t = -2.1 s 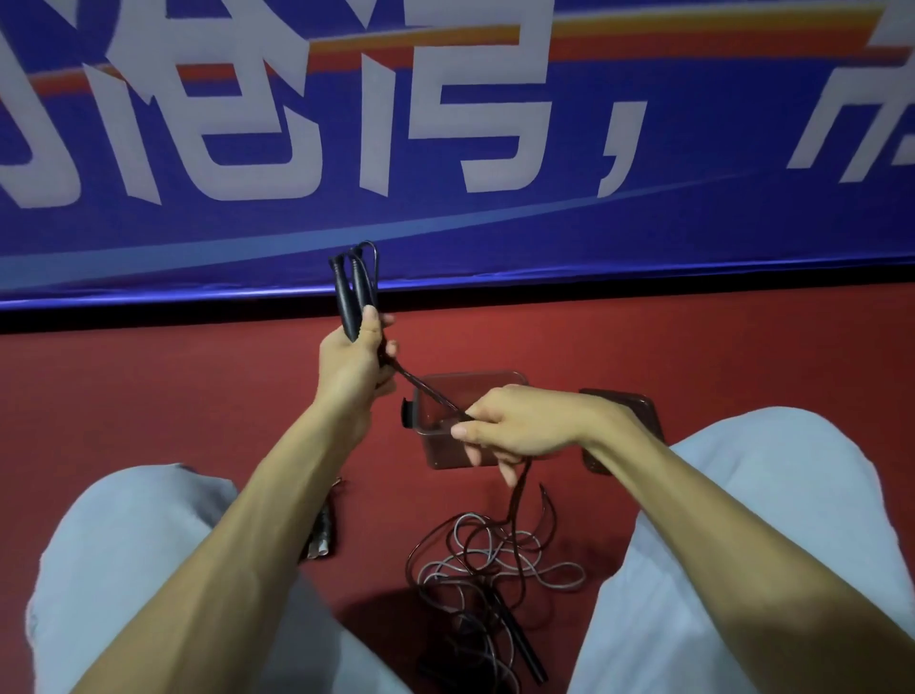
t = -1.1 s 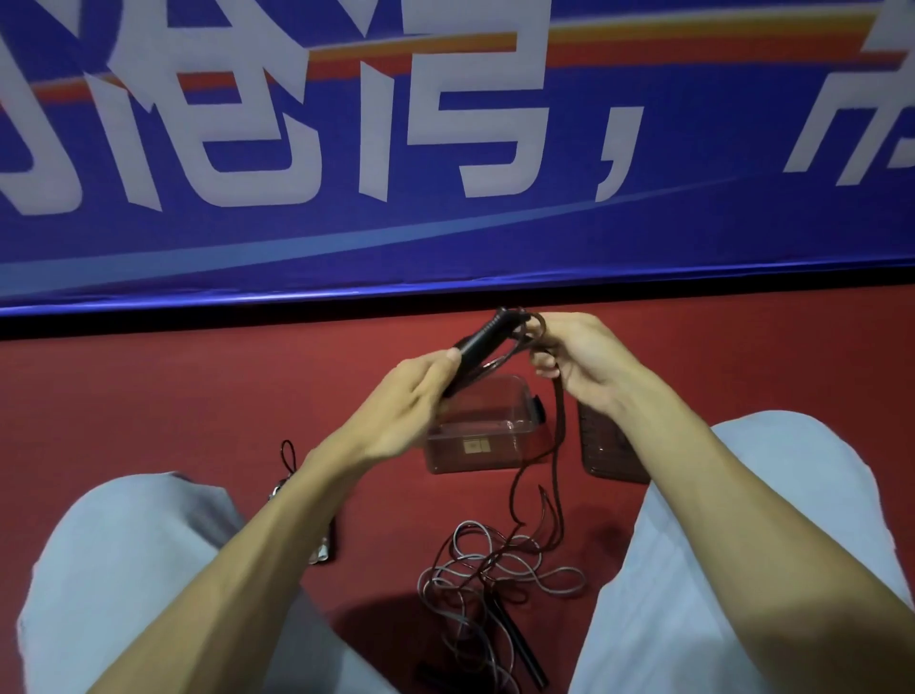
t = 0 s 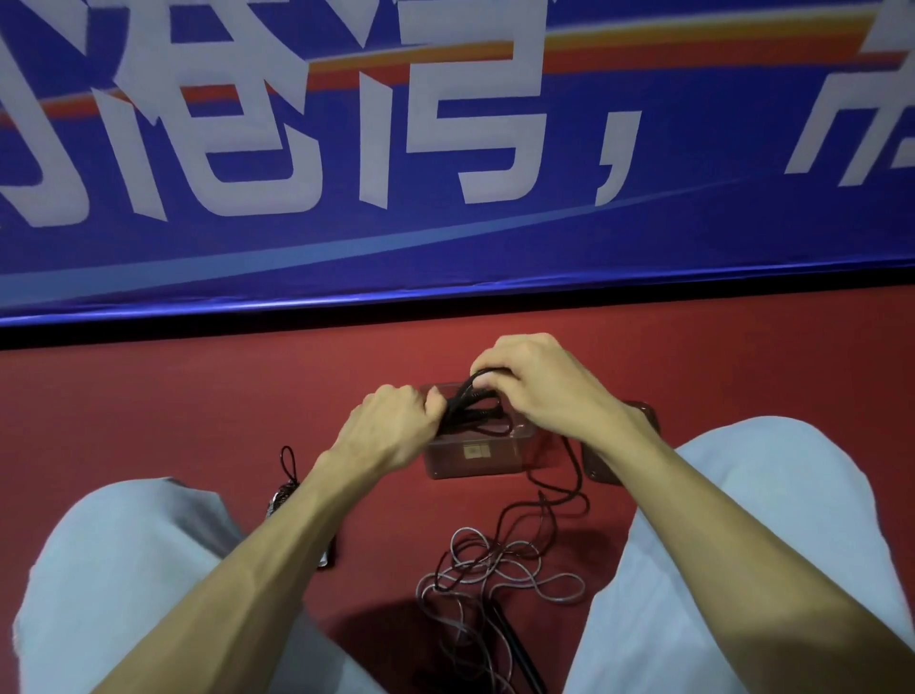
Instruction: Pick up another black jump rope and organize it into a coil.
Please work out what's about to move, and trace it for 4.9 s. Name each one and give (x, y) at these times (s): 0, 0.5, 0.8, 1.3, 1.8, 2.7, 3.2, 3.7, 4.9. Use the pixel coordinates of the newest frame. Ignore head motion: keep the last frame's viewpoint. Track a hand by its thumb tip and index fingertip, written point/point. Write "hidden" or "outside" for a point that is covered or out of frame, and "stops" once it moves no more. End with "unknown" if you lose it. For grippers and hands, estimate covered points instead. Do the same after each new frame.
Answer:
black jump rope: (457, 412) (455, 413) (471, 403) (454, 353) (428, 355) (473, 429) (478, 383) (445, 364) (487, 434)
left hand: (435, 381)/(416, 426) (438, 375)/(417, 427) (468, 376)/(440, 421) (439, 389)/(454, 341) (426, 380)/(427, 368) (442, 449)/(442, 432) (475, 414)/(467, 407) (446, 385)/(448, 353) (490, 455)/(472, 442)
right hand: (474, 374)/(468, 375) (460, 371)/(466, 391) (475, 361)/(475, 381) (523, 288)/(487, 326) (470, 445)/(458, 430) (466, 395)/(489, 377) (496, 333)/(485, 350) (487, 432)/(447, 380) (486, 396)/(493, 387)

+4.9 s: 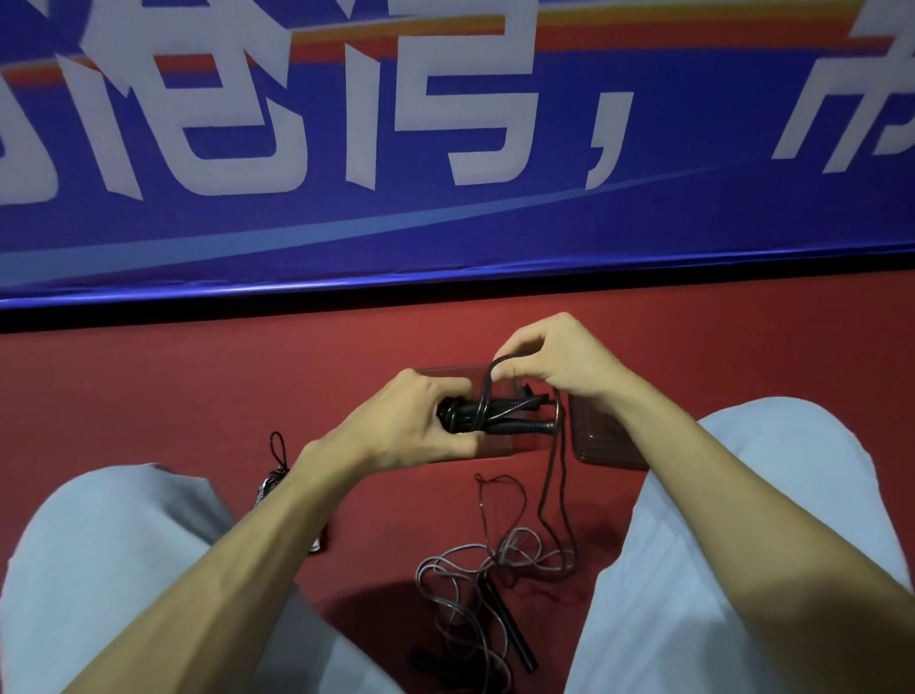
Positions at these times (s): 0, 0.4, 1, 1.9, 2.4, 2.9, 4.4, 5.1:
black jump rope: (486, 415) (473, 389) (432, 338) (476, 397) (474, 396) (430, 334) (482, 385) (411, 331)
left hand: (490, 436)/(470, 423) (442, 416)/(451, 410) (427, 357)/(431, 336) (468, 418)/(469, 381) (469, 409)/(465, 385) (428, 336)/(442, 340) (482, 402)/(480, 380) (414, 329)/(419, 325)
right hand: (484, 377)/(491, 369) (485, 369)/(480, 383) (501, 428)/(480, 415) (481, 356)/(484, 375) (476, 357)/(483, 371) (480, 343)/(463, 347) (486, 346)/(487, 350) (487, 378)/(499, 389)

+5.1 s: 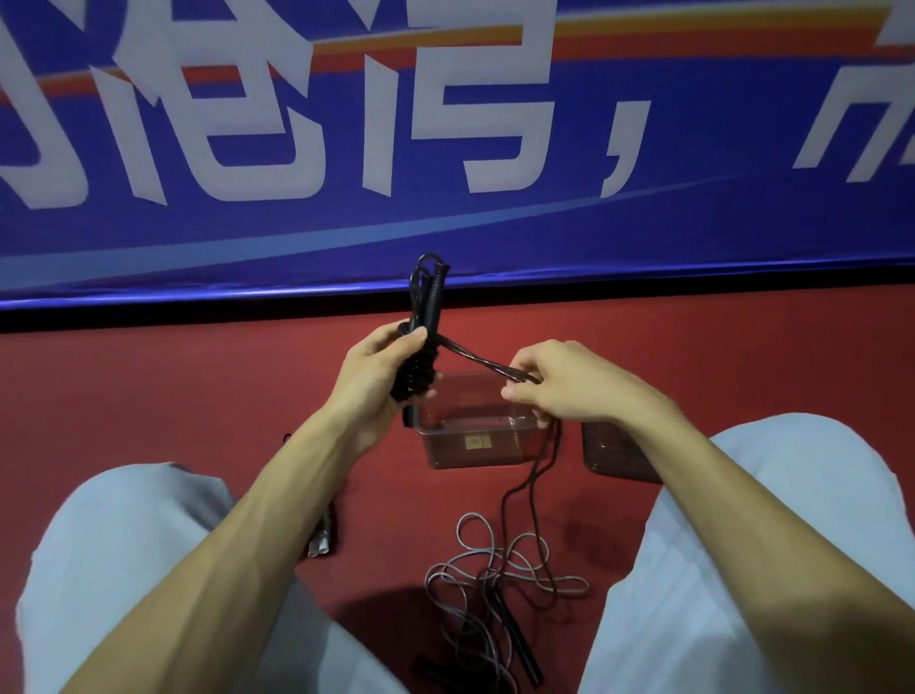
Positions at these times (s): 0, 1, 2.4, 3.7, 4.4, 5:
black jump rope: (423, 338) (490, 413) (478, 426) (431, 357) (462, 408) (480, 373)
left hand: (426, 335)/(432, 332) (501, 438)/(478, 408) (465, 444)/(469, 414) (447, 341)/(446, 324) (467, 429)/(480, 396) (493, 388)/(502, 364)
right hand: (498, 386)/(510, 397) (480, 381)/(502, 366) (490, 399)/(463, 400) (487, 392)/(477, 378) (483, 400)/(473, 399) (499, 336)/(507, 360)

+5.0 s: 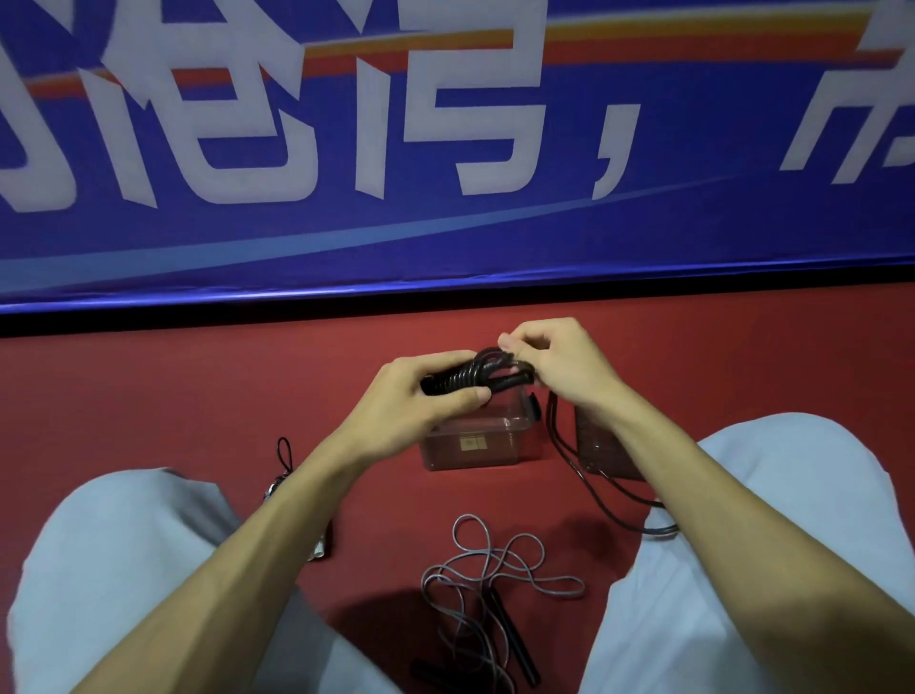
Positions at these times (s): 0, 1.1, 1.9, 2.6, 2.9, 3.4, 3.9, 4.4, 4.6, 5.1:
black jump rope: (475, 375) (442, 370) (475, 389) (429, 379) (430, 359) (469, 433) (475, 412) (454, 388) (445, 387) (412, 383)
left hand: (488, 390)/(496, 365) (456, 379)/(449, 354) (489, 395)/(503, 371) (448, 351)/(446, 326) (444, 364)/(427, 330) (480, 461)/(478, 434) (489, 423)/(505, 400) (468, 358)/(484, 331) (460, 349)/(473, 330) (427, 336)/(443, 334)
right hand: (493, 337)/(501, 361) (512, 414)/(498, 418) (493, 349)/(491, 378) (482, 373)/(485, 397) (489, 405)/(504, 414) (473, 405)/(460, 404) (494, 375)/(487, 382) (491, 339)/(506, 381) (479, 374)/(493, 407) (482, 369)/(452, 354)

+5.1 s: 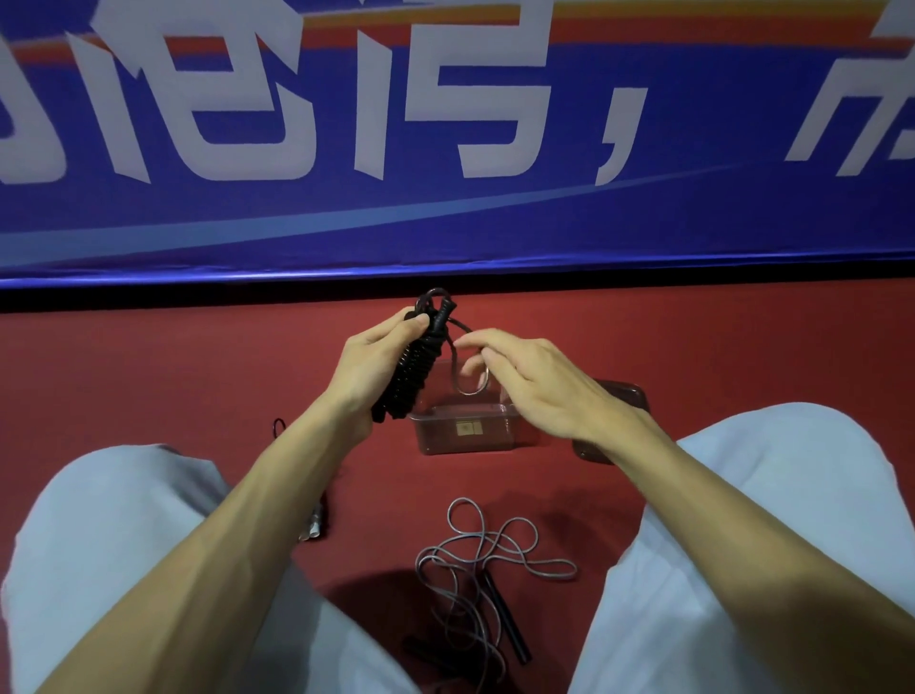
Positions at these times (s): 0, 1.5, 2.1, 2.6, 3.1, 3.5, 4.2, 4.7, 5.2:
black jump rope: (412, 363) (429, 368) (460, 365) (455, 380) (448, 397) (444, 399) (434, 381) (441, 392) (439, 383)
left hand: (428, 316)/(445, 315) (440, 328)/(445, 310) (466, 353)/(477, 328) (467, 347)/(485, 321) (470, 354)/(465, 333) (464, 359)/(461, 340) (476, 388)/(443, 338) (469, 408)/(454, 368) (461, 399)/(447, 364)
right hand: (483, 351)/(452, 336) (471, 322)/(477, 304) (484, 333)/(499, 338) (483, 349)/(499, 352) (463, 346)/(473, 333) (475, 348)/(469, 329) (467, 365)/(448, 335) (454, 381)/(468, 385) (492, 336)/(484, 348)

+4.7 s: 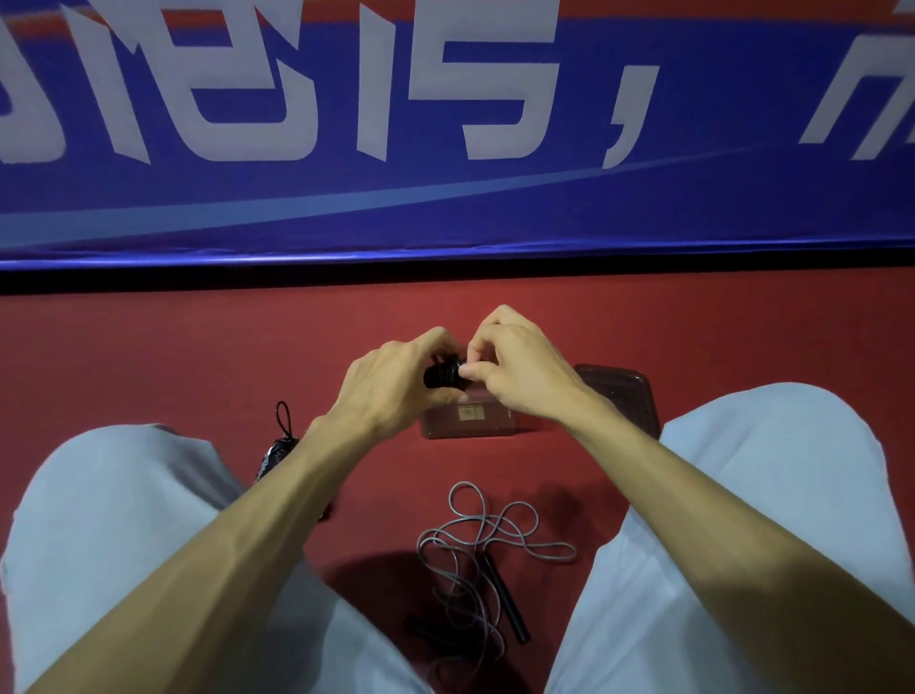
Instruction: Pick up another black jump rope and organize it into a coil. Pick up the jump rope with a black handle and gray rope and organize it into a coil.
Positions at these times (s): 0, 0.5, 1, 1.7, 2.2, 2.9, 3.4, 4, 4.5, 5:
black jump rope: (443, 375) (441, 365) (428, 380) (313, 419) (337, 470) (336, 488) stops
gray jump rope with black handles: (478, 552) (478, 552) (478, 552) (478, 552) (478, 552) (478, 552) (477, 538) (477, 518) (478, 400) (459, 398)
left hand: (471, 391)/(457, 351) (463, 382)/(449, 347) (461, 365)/(436, 344) (325, 415)/(308, 395) (345, 456)/(338, 453) (416, 497)/(417, 487) (468, 526)/(473, 513) (472, 460)/(475, 451) (469, 324)/(465, 330) (423, 305)/(419, 289)
right hand: (456, 364)/(470, 368) (495, 319)/(487, 331) (494, 300)/(488, 310) (379, 373)/(377, 371) (373, 453)/(366, 451) (459, 479)/(456, 479) unknown

